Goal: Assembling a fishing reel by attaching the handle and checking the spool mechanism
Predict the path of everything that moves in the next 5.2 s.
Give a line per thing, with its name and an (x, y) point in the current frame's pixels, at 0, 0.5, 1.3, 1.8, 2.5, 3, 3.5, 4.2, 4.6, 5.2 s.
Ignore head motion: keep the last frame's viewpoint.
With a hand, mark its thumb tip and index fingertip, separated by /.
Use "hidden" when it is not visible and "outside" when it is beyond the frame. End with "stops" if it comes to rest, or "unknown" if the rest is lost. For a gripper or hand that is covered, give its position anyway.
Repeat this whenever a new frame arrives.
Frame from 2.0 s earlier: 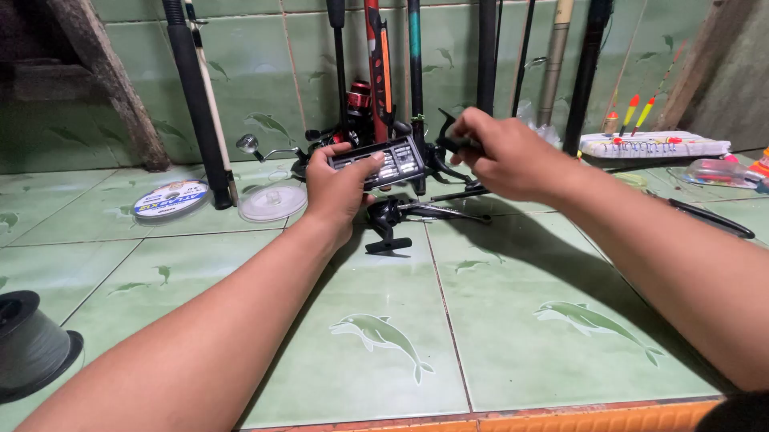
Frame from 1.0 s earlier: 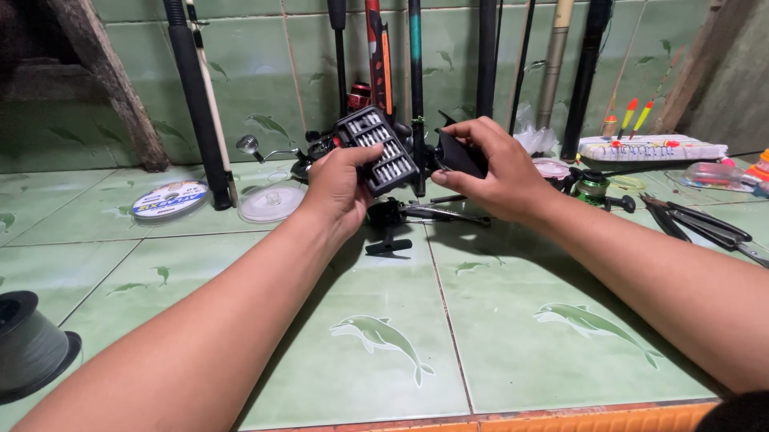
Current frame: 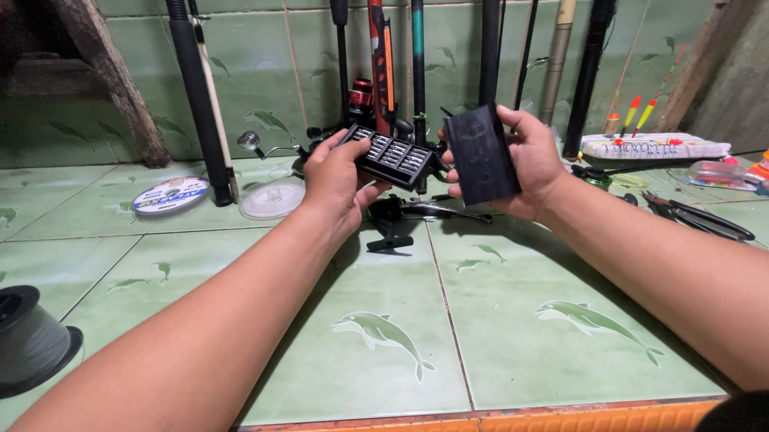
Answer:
dark gray bit case sleeve: (482, 155) (442, 163) (452, 163) (453, 168) (437, 164) (428, 153) (411, 143) (413, 147) (411, 128) (415, 130)
left hand: (363, 135)/(347, 129) (362, 138)/(344, 126) (372, 138)/(352, 120) (405, 151)/(394, 144) (422, 160)/(409, 148) (423, 149)/(418, 134) (386, 146)/(388, 154) (389, 144)/(393, 153) (413, 127)/(399, 109) (393, 122)/(384, 110)
right hand: (500, 101)/(452, 136) (425, 185)/(433, 135) (428, 193)/(432, 139) (430, 195)/(434, 138) (433, 151)/(440, 111) (449, 137)/(473, 92) (443, 139)/(435, 109) (451, 123)/(434, 126) (448, 151)/(432, 130) (451, 151)/(444, 131)

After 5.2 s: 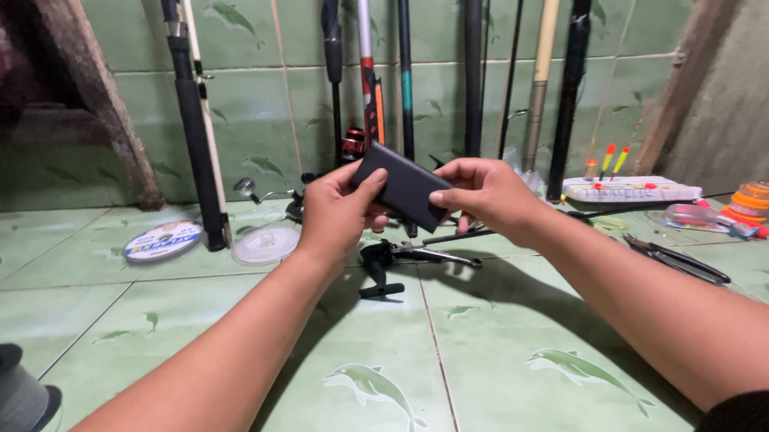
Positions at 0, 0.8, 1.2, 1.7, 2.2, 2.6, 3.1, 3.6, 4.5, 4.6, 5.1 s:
dark gray bit case sleeve: (402, 186) (687, 177) (719, 250) (671, 249) stops
black fishing reel body: (377, 259) (377, 259) (377, 259) (377, 263) (376, 266) (362, 261) (358, 255) (358, 256) (371, 264) hidden hidden
slim dark precision screwdriver: (427, 256) (427, 256) (427, 256) (427, 256) (427, 256) (427, 256) (427, 256) (427, 256) (442, 225) (443, 222) (451, 206)
thin silver metal tool: (454, 258) (454, 258) (454, 258) (454, 258) (441, 254) (449, 251) (457, 229) (432, 229) hidden hidden hidden
left hand: (384, 173)/(376, 161) (626, 190)/(625, 168) (706, 284)/(702, 269) (517, 205)/(517, 201) (398, 251)/(394, 237) (384, 254)/(386, 241) (375, 250)/(379, 238) (373, 249)/(378, 237) (395, 250)/(396, 232) (399, 253)/(400, 237) (413, 264)/(413, 262)
right hand: (438, 198)/(431, 179) (671, 159)/(650, 153) (698, 233)/(707, 231) (537, 178)/(540, 186) (446, 261)/(442, 251) (468, 257)/(470, 250) (470, 231)/(472, 230) (454, 237)/(445, 235) (432, 230)/(430, 230) (432, 221)/(435, 222) (438, 202)/(443, 205)

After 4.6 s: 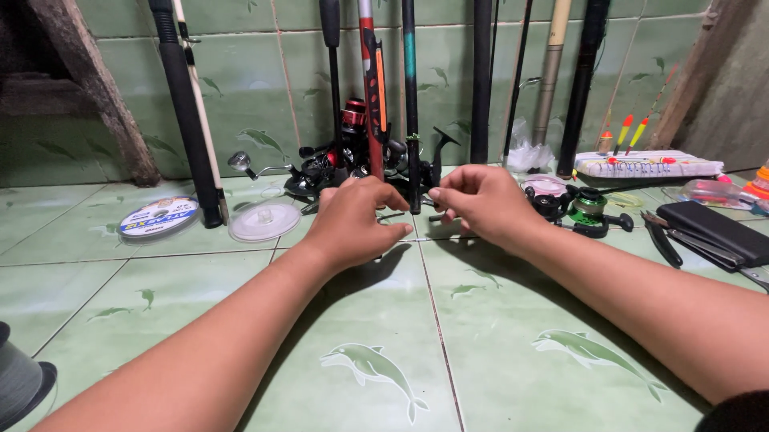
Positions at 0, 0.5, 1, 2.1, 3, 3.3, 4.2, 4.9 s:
black fishing reel body: hidden hidden hidden hidden (360, 227) (362, 220) (364, 192) (361, 185)
slim dark precision screwdriver: (449, 195) (465, 177) (446, 185) (425, 193) (428, 184) (430, 182) (456, 161) (450, 166)
left hand: (402, 230)/(404, 213) (417, 242)/(418, 240) (408, 199)/(412, 188) (403, 193)/(399, 177) (367, 230)/(362, 205) (378, 219)/(376, 192) (398, 193)/(372, 180) (359, 154)/(382, 158)
right hand: (439, 196)/(442, 196) (446, 174)/(452, 178) (463, 178)/(452, 173) (436, 200)/(432, 187) (442, 186)/(437, 184) (445, 184)/(440, 182) (465, 163)/(461, 168) (464, 167)/(461, 173)

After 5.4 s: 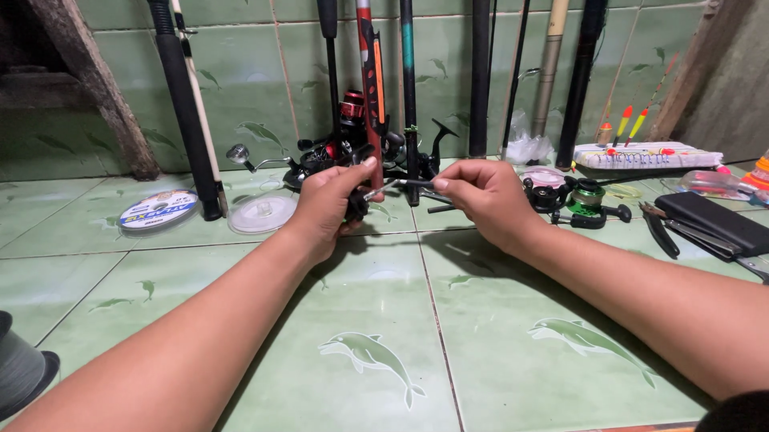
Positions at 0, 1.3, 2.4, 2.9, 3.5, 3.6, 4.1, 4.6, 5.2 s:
black fishing reel body: (357, 200) (363, 216) (368, 216) (370, 220) (370, 217) (370, 215) stops
slim dark precision screwdriver: (427, 185) (414, 213) (409, 213) (423, 214) (421, 211) (421, 209) (408, 203) stops
left hand: (375, 160)/(366, 179) (383, 174)/(375, 196) (373, 175)/(371, 194) (386, 185)/(382, 200) (384, 182)/(382, 199) (383, 180)/(381, 198) (378, 183)/(379, 197) (380, 186)/(379, 203) (375, 183)/(373, 202)
right hand: (440, 183)/(433, 187) (422, 204)/(414, 207) (416, 213)/(406, 212) (416, 218)/(405, 207) (413, 212)/(408, 212) (410, 218)/(406, 208) (410, 204)/(410, 196) (416, 199)/(410, 190) (414, 205)/(409, 186)

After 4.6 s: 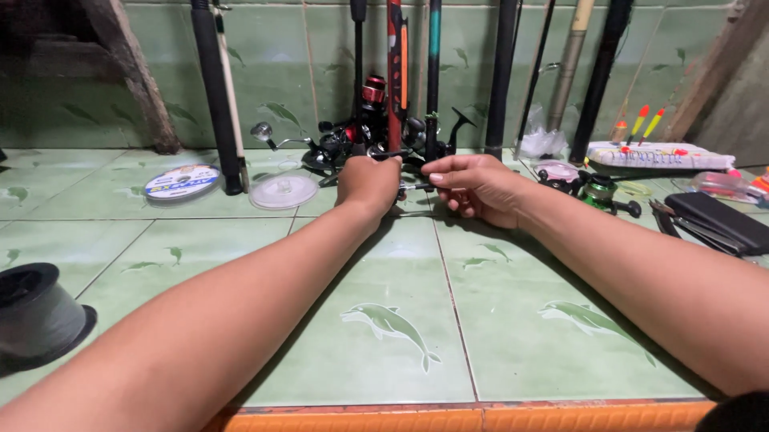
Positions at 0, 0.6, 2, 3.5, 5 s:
right hand: (434, 177)/(428, 169) (433, 183)/(428, 165) (434, 173)/(431, 164) (435, 177)/(432, 166) (422, 196)/(415, 187)

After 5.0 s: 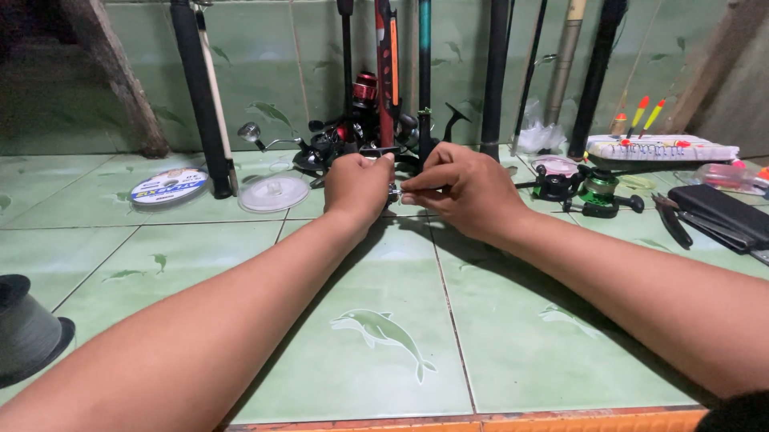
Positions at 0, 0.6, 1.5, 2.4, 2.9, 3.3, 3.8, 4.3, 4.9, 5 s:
black fishing reel body: (389, 193) (389, 193) (376, 183) (376, 180) (367, 178) (370, 180) (375, 177) (399, 189) stops
slim dark precision screwdriver: (430, 191) (429, 190) (473, 188) (446, 186) (437, 178) (438, 184) (444, 210) hidden hidden hidden
left hand: (386, 162)/(384, 180) (387, 160)/(384, 178) (369, 146)/(370, 163) (378, 130)/(380, 152) (362, 128)/(376, 146) (366, 134)/(380, 152) (370, 136)/(380, 150) (400, 154)/(401, 168) stops
right hand: (414, 198)/(408, 189) (412, 196)/(411, 193) (462, 134)/(451, 138) (450, 196)/(434, 188) (430, 182)/(418, 176) (436, 191)/(432, 184) (438, 178)/(429, 152) (414, 201)/(407, 178) (416, 198)/(414, 183) (417, 200)/(412, 183)

